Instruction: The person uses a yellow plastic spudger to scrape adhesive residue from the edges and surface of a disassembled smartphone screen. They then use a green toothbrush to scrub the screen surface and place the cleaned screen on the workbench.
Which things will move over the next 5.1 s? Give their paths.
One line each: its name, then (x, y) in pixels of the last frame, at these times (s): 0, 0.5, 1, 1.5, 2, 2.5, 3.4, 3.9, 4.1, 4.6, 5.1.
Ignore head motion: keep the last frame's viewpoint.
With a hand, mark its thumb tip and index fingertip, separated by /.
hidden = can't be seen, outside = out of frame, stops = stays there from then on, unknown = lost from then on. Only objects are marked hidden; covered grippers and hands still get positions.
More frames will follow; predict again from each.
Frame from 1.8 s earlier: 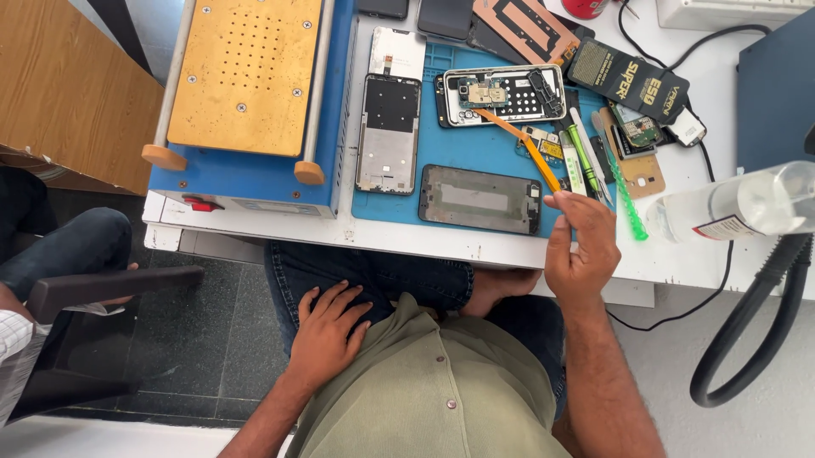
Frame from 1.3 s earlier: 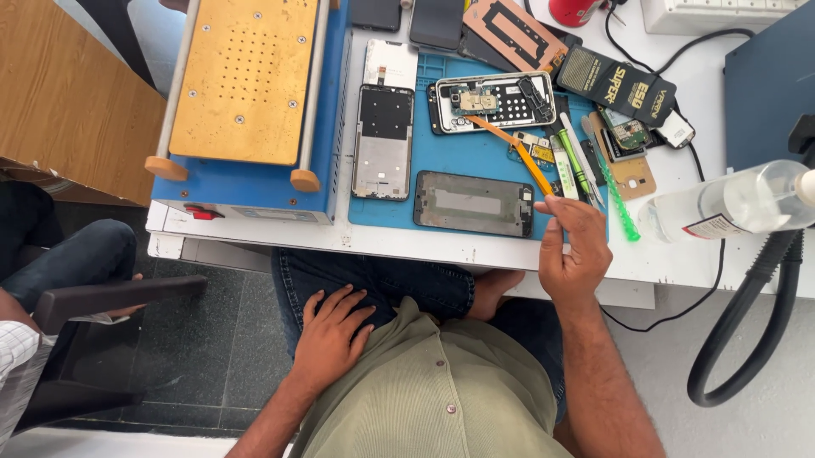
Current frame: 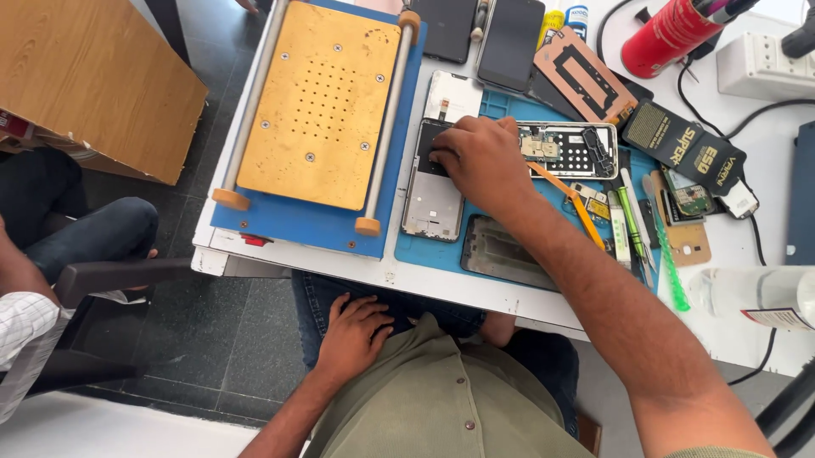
yellow tweezers (spudger tool): (587, 221) (587, 221) (587, 221) (587, 221) (587, 221) (597, 226) (640, 277) (633, 289) (632, 290) (592, 278) (515, 237)
left hand: (395, 325)/(395, 315) (394, 328)/(395, 319) (480, 401)/(513, 366) outside outside (481, 282)/(495, 235) (486, 283)/(482, 232) (485, 283)/(474, 249) (481, 281)/(471, 237) (474, 284)/(461, 231) (478, 285)/(458, 225)
right hand: (434, 155)/(436, 150) (526, 240)/(523, 238) (640, 366)/(649, 362) (591, 334)/(591, 314) (605, 248)/(616, 228) (592, 251)/(600, 231) (603, 275)/(636, 264) (596, 285)/(610, 275) (599, 287)/(613, 276) (567, 281)/(576, 271) (498, 243)/(503, 232)

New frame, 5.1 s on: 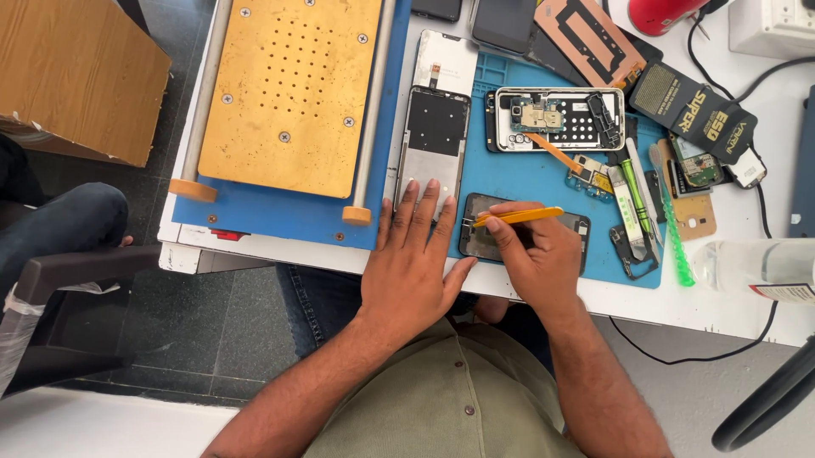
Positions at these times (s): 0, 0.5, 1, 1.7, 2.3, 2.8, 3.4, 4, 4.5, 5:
yellow tweezers (spudger tool): (516, 216) (520, 221) (522, 220) (516, 229) (513, 222) (518, 222) (549, 237) (649, 268) (663, 270) (696, 263)
left hand: (471, 262)/(449, 200) (474, 264)/(452, 205) (474, 264)/(452, 205) (474, 263)/(452, 205) (475, 262)/(463, 209) (475, 263)/(463, 212) (469, 261)/(470, 216) (457, 264)/(457, 219) (461, 262)/(441, 199) (469, 256)/(453, 198)
right hand: (492, 219)/(496, 206) (498, 220)/(500, 209) (498, 221)/(499, 214) (493, 237)/(492, 233) (491, 234)/(488, 226) (493, 232)/(492, 225) (526, 249)/(526, 247) (616, 266)/(619, 258) (633, 262)/(635, 252) (682, 253)/(686, 242)

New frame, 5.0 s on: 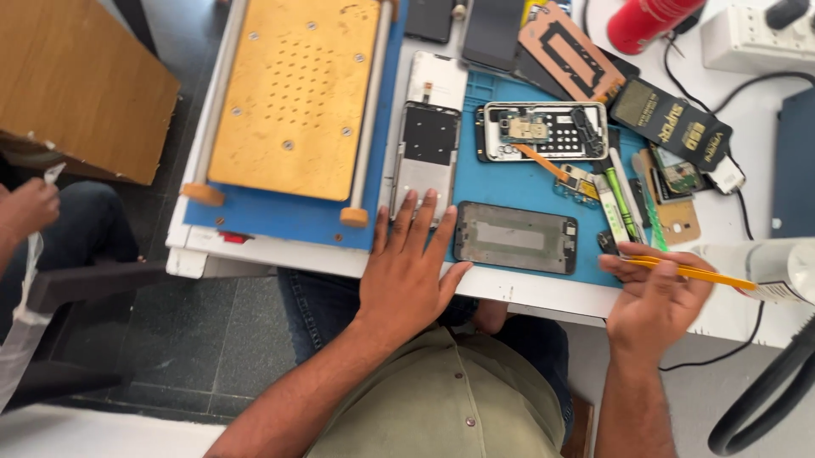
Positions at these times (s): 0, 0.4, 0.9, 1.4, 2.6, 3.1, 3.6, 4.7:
yellow tweezers (spudger tool): (685, 271) (666, 270) (565, 266) (542, 244) (564, 285) (516, 298) (588, 286) (677, 288)
dark grey phone screen panel: (514, 238) (514, 238) (514, 238) (521, 223) (525, 211) stops
black and silver phone midframe: (427, 163) (427, 163) (427, 163) (427, 163) (467, 193) (504, 206) (518, 198) (563, 229)
left hand: (466, 267)/(449, 211) (467, 259)/(451, 207) (460, 256)/(447, 205) (461, 259)/(448, 208) (449, 211)/(470, 141) (497, 223)/(473, 149) (450, 179)/(519, 155) (542, 162)/(603, 191)
right hand: (673, 262)/(676, 252) (634, 257)/(640, 252) (542, 258)/(532, 232) (513, 263)/(516, 209) (533, 258)/(538, 241) (478, 284)/(503, 248) (550, 259)/(556, 229) (646, 268)/(642, 255)

